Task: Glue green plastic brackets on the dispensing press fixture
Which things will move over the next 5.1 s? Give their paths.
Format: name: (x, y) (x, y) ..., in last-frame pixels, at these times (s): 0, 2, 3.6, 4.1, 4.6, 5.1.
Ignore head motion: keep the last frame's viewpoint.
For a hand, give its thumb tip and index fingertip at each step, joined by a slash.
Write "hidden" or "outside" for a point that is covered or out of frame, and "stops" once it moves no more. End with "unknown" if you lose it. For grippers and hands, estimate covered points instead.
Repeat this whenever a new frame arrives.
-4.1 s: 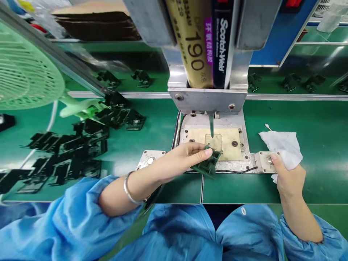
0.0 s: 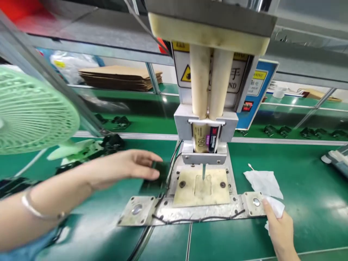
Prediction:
green plastic bracket: (156, 176) (205, 182) stops
white wiping cloth: (275, 210) (266, 194) (265, 193) (265, 200) (266, 201) (272, 202)
right hand: (261, 200)/(262, 207) (253, 190)/(254, 189) (252, 189)/(253, 188) (253, 195)/(257, 198) (254, 194)/(255, 194) (257, 195)/(262, 193)

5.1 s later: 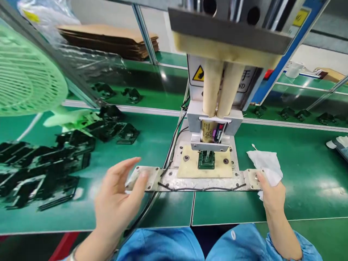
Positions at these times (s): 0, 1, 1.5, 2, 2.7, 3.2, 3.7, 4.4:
green plastic bracket: (206, 159) (199, 185) (191, 211) (204, 221) (164, 142) hidden hidden hidden
white wiping cloth: (270, 179) (272, 178) (273, 207) (220, 248) (283, 197) (278, 191) (274, 186) (276, 187)
left hand: (150, 172)/(138, 159) (211, 165)/(205, 169) (186, 248)/(179, 186) outside/(196, 204) (169, 149)/(163, 131) unknown
right hand: (257, 172)/(261, 171) (257, 173)/(262, 172) (253, 195)/(262, 201) (212, 238)/(214, 250) (266, 185)/(272, 194) unknown

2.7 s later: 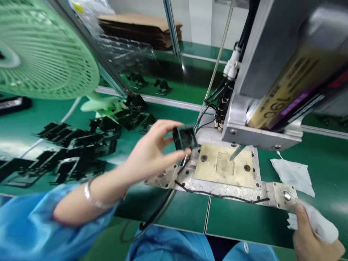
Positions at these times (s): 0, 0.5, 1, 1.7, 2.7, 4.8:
green plastic bracket: (146, 123) (146, 123) (146, 123) (146, 123) (159, 140) (229, 167)
white wiping cloth: (317, 221) (308, 211) (301, 203) (305, 205) (308, 205) (312, 205)

